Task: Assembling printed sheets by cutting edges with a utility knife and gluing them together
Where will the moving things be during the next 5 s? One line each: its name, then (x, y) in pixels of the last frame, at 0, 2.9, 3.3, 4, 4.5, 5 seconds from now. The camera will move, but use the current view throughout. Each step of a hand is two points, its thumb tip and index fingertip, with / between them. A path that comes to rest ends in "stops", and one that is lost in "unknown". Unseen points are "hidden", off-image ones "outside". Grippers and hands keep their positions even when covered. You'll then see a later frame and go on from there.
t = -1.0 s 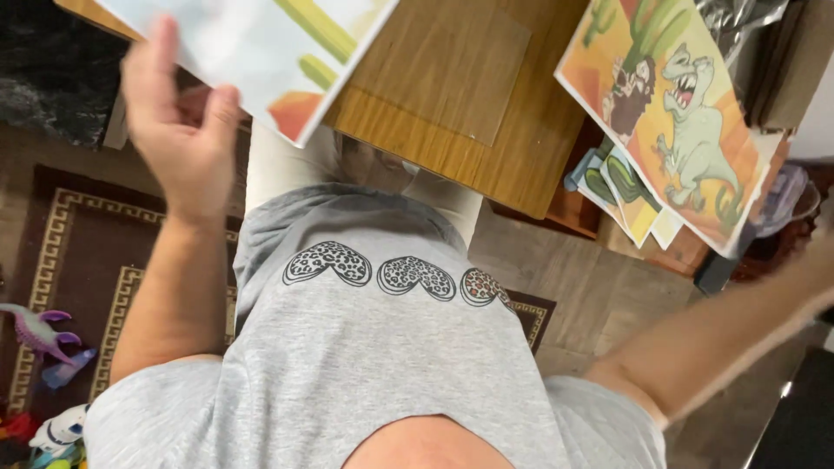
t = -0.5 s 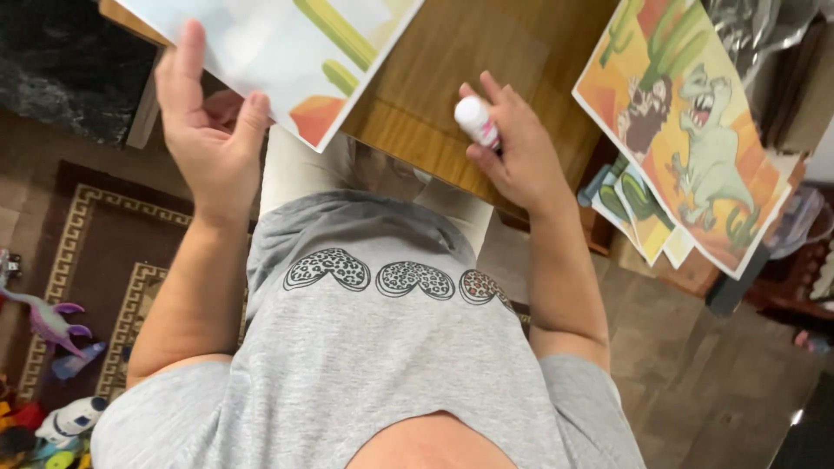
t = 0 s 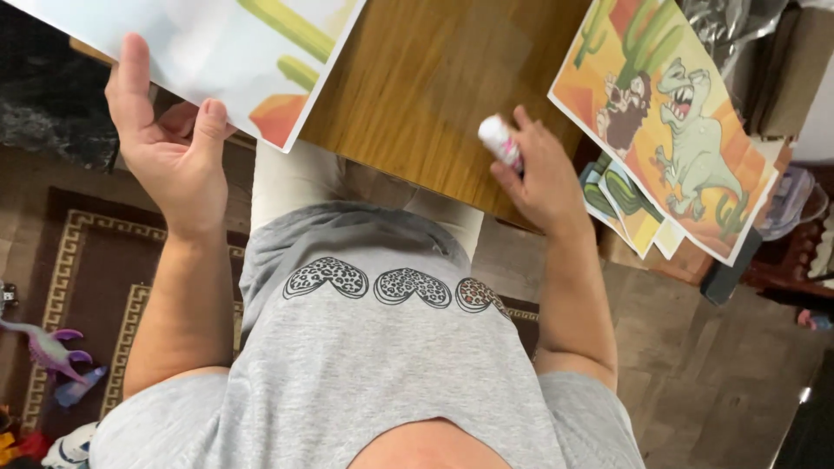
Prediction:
printed sheet with sky and desert rocks: (215, 46) outside (256, 57) (230, 70) (233, 72) (234, 81)
white glue stick with blue base: (502, 143) (596, 156) (610, 122) outside outside outside
left hand: (216, 97)/(132, 44) outside (346, 73)/outside (361, 73)/(401, 0) stops
right hand: (488, 164)/(496, 119) (582, 165)/(588, 163) (603, 126)/(636, 118) outside outside outside

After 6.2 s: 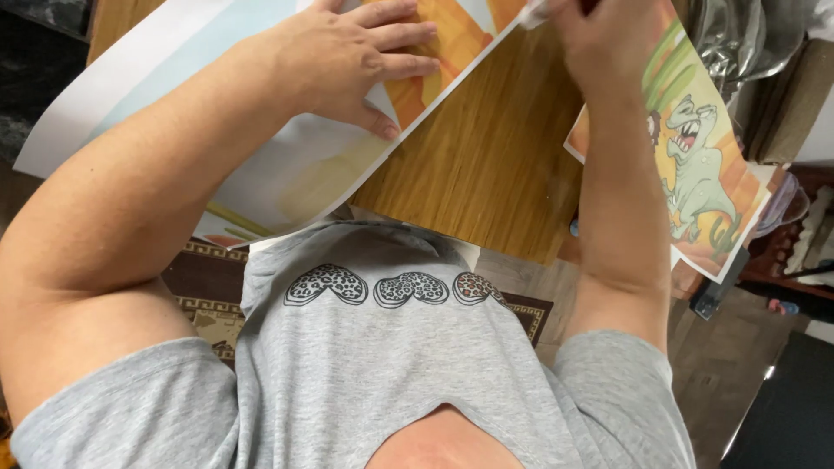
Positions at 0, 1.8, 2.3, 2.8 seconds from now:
printed sheet with sky and desert rocks: (267, 146) (284, 125) stops

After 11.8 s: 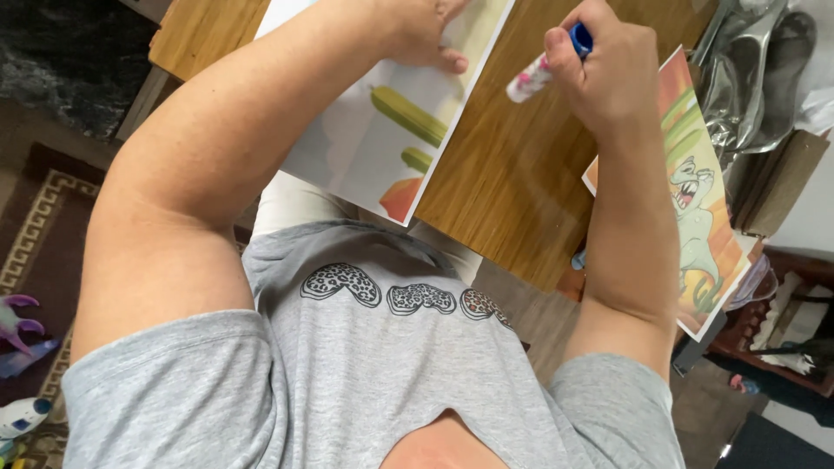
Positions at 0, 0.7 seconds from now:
white glue stick with blue base: (547, 65) (513, 44)
left hand: (467, 64)/outside (471, 58)/(462, 11)
right hand: (549, 32)/(564, 43) (507, 29)/(522, 28)

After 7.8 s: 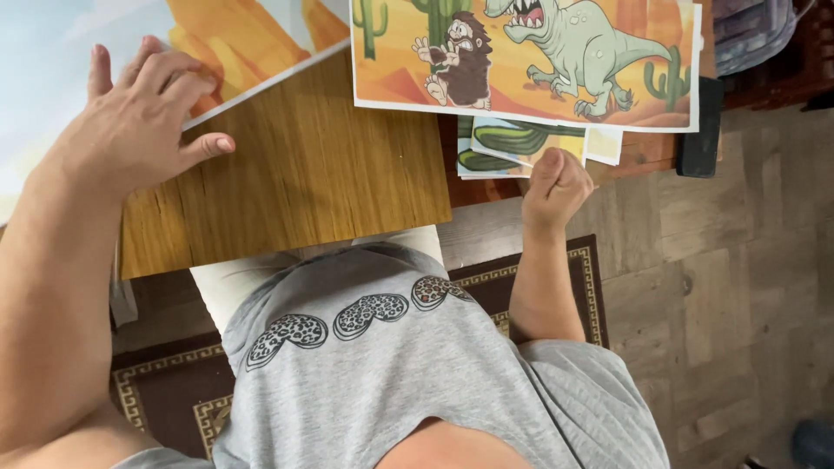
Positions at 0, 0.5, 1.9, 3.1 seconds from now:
printed sheet with sky and desert rocks: (117, 52) (138, 57) stops
printed sheet with dinosaur and caveman: (524, 50) (524, 50) (257, 145) (262, 181)
left hand: (234, 143)/(209, 102) (324, 42)/(311, 25) outside outside
right hand: (558, 155)/(540, 187) (570, 182)/(554, 190) (455, 163)/(414, 160) (487, 167)/(497, 165)

